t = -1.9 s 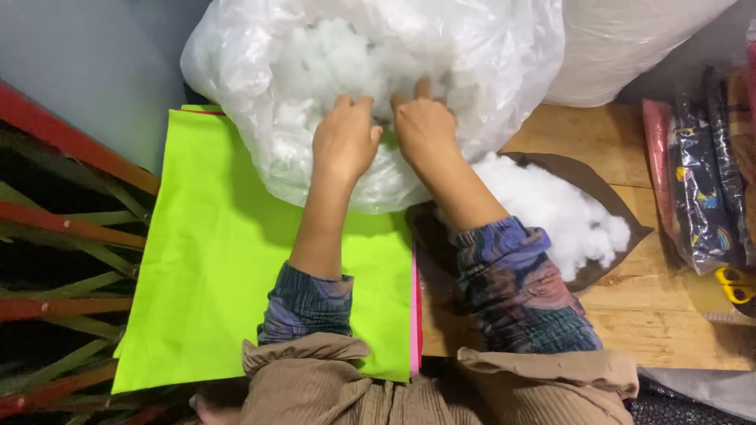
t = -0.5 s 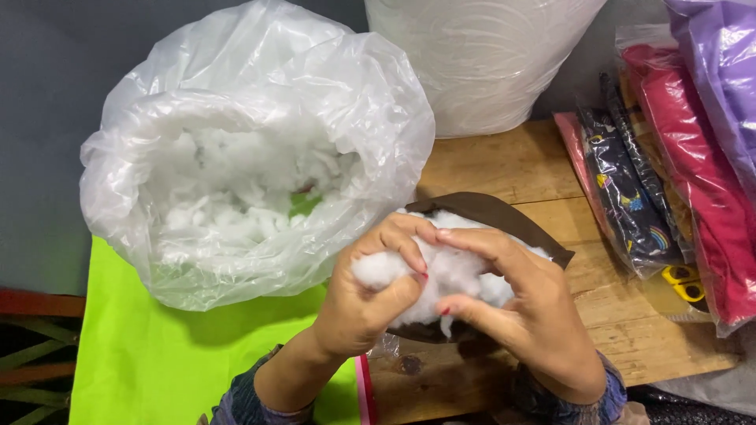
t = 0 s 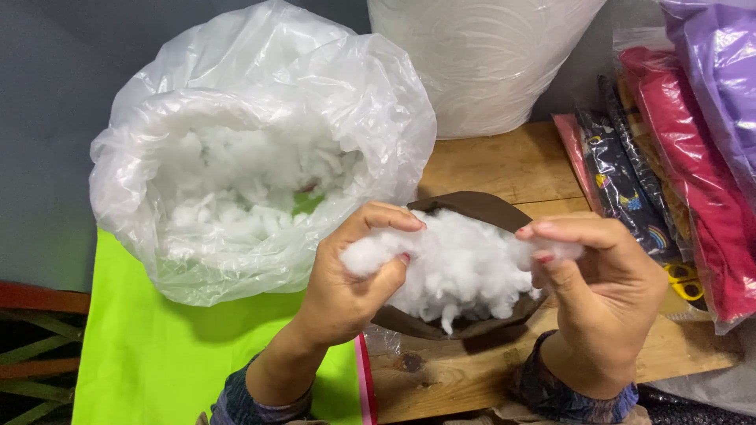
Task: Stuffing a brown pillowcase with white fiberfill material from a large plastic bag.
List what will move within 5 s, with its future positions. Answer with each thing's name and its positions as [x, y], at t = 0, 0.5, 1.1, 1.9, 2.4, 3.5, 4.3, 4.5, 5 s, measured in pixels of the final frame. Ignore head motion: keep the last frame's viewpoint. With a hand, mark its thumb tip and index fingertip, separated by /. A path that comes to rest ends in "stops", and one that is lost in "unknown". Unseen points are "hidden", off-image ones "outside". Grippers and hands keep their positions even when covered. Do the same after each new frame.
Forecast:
handful of white fiberfill: [387, 251] [415, 254] [405, 250] [401, 247] [376, 242] [419, 244] [402, 242] [415, 251] [413, 252]
left hand: [402, 255]/[417, 233] [407, 275]/[427, 219] [431, 264]/[422, 203] [421, 258]/[427, 226] [407, 251]/[406, 248] [409, 268]/[415, 227] [400, 279]/[416, 210] [402, 281]/[431, 225] [429, 281]/[435, 221]
right hand: [541, 246]/[544, 232] [475, 253]/[476, 227] [457, 294]/[439, 232] [502, 268]/[518, 210] [593, 236]/[603, 224] [513, 241]/[512, 239] [426, 285]/[420, 254] [461, 270]/[451, 257] [538, 258]/[555, 250]

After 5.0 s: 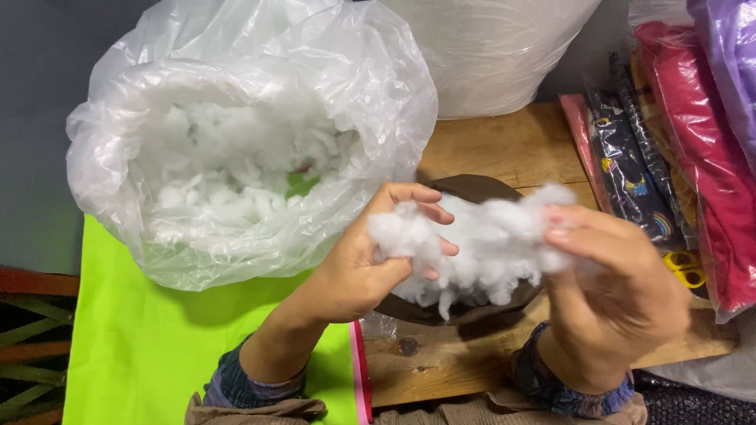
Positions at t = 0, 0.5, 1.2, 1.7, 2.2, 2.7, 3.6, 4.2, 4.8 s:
handful of white fiberfill: [411, 235] [422, 249] [434, 248] [439, 244] [547, 221] [422, 250] [433, 256] [471, 248] [436, 255]
left hand: [427, 265]/[435, 203] [439, 287]/[448, 192] [426, 286]/[449, 197] [424, 265]/[428, 184] [402, 265]/[425, 183] [416, 271]/[417, 175] [421, 288]/[437, 192] [406, 269]/[411, 166] [412, 265]/[405, 167]
right hand: [543, 242]/[561, 234] [455, 263]/[441, 252] [461, 254]/[455, 231] [472, 253]/[474, 249] [553, 234]/[569, 229] [440, 277]/[429, 255] [432, 295]/[436, 246] [518, 246]/[529, 232] [428, 294]/[460, 220]

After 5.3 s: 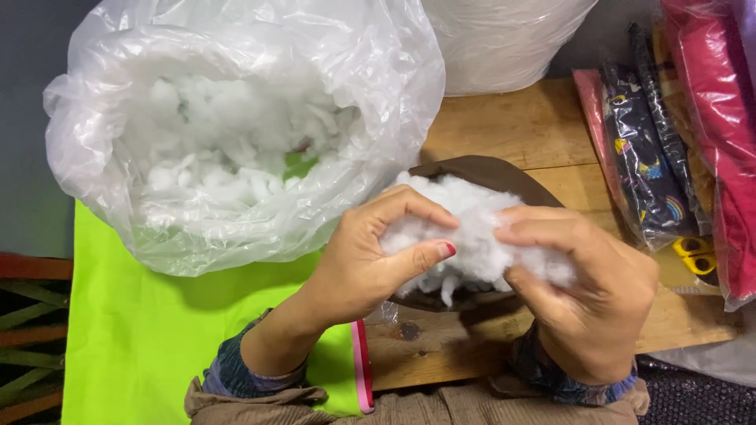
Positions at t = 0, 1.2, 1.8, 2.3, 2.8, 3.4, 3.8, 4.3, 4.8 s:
handful of white fiberfill: [470, 240] [460, 239] [457, 269] [464, 251] [497, 246] [461, 246] [476, 254] [475, 243] [482, 249]
left hand: [452, 247]/[451, 227] [438, 242]/[429, 221] [410, 265]/[428, 167] [440, 251]/[441, 237] [406, 220]/[404, 203] [416, 239]/[414, 215] [414, 226]/[408, 197] [395, 251]/[397, 212] [433, 243]/[412, 228]
right hand: [498, 253]/[507, 239] [486, 250]/[476, 244] [481, 300]/[469, 228] [492, 266]/[483, 251] [569, 288]/[565, 259] [493, 276]/[486, 258] [499, 307]/[500, 239] [506, 268]/[503, 249] [498, 285]/[501, 270]

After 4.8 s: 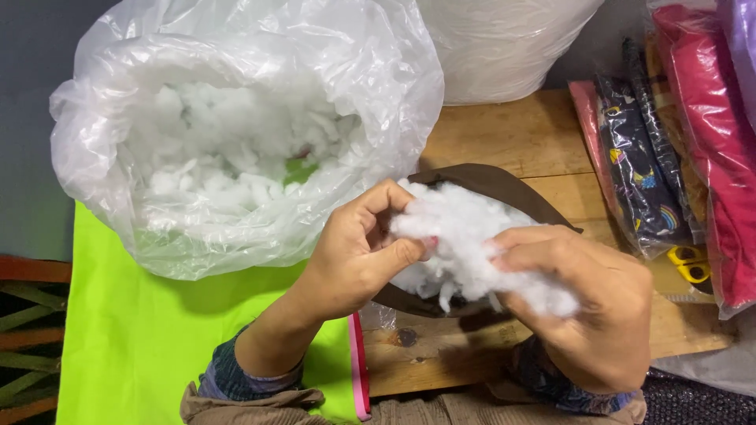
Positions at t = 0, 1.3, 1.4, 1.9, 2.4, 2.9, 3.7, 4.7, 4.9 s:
handful of white fiberfill: [484, 251] [648, 254] [674, 254] [458, 258] [597, 282] [473, 266] [489, 263] [482, 304] [478, 258]
left hand: [436, 245]/[415, 230] [391, 204]/[371, 206] [387, 199]/[363, 201] [441, 255]/[430, 221] [392, 207]/[387, 211] [438, 255]/[440, 237] [407, 220]/[402, 207] [429, 306]/[442, 272] [398, 259]/[446, 224]
right hand: [500, 287]/[502, 272] [670, 257]/[678, 255] [684, 281]/[634, 256] [467, 288]/[455, 270] [618, 302]/[635, 277] [470, 290]/[462, 218] [516, 309]/[510, 268] [535, 305]/[545, 301] [527, 256]/[524, 249]

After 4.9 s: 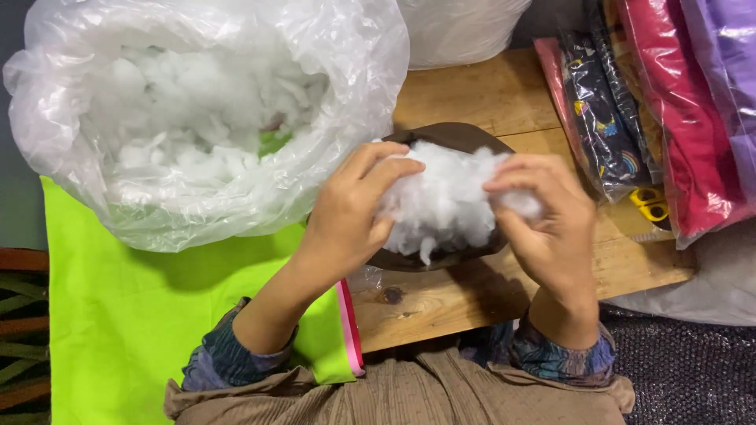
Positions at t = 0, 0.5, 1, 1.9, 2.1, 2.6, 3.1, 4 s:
handful of white fiberfill: [446, 195] [421, 199] [430, 187] [430, 187] [430, 187] hidden hidden hidden
left hand: [374, 211]/[417, 170] [403, 221]/[413, 179] [444, 218]/[432, 163] [423, 191]/[399, 151] [412, 197]/[402, 158] [455, 188]/[443, 130] [414, 188]/[413, 156] [428, 191]/[424, 145]
right hand: [495, 196]/[492, 188] [420, 223]/[416, 184] [447, 202]/[439, 167] [424, 169]/[430, 143] [427, 177]/[432, 146] [461, 168]/[464, 121] [421, 182]/[419, 153] [436, 175]/[438, 129]

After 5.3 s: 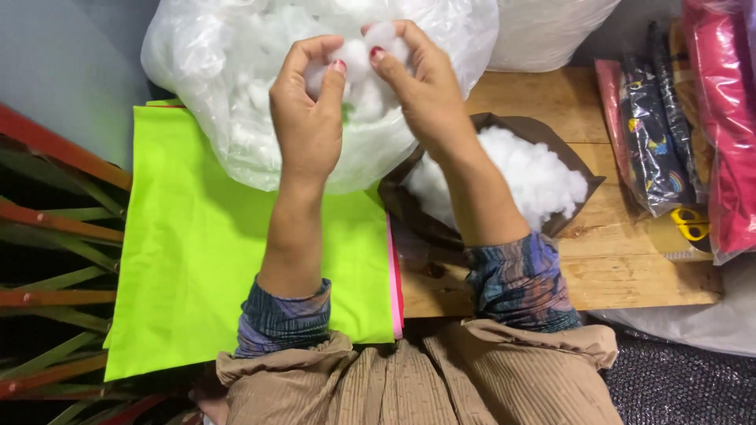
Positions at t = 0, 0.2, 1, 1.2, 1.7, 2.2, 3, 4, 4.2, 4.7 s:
handful of white fiberfill: [358, 68] [361, 78] [496, 100] [501, 123] [521, 120] [508, 135] [520, 136] [557, 132] [566, 136] [472, 97]
left hand: [338, 64]/[343, 48] [329, 62]/[353, 43] [488, 95]/[487, 84] [495, 101]/[506, 104] [521, 115]/[515, 90] [516, 140]/[534, 115] [519, 123]/[521, 97] [503, 110]/[490, 93] [508, 112]/[496, 96] [501, 101]/[488, 87]
right hand: [371, 51]/[365, 36] [383, 70]/[360, 48] [480, 143]/[499, 122] [499, 127]/[497, 117] [536, 161]/[527, 101] [590, 125]/[598, 115] [595, 144]/[599, 138] [662, 165]/[654, 162] [667, 163]/[666, 157] [642, 203]/outside

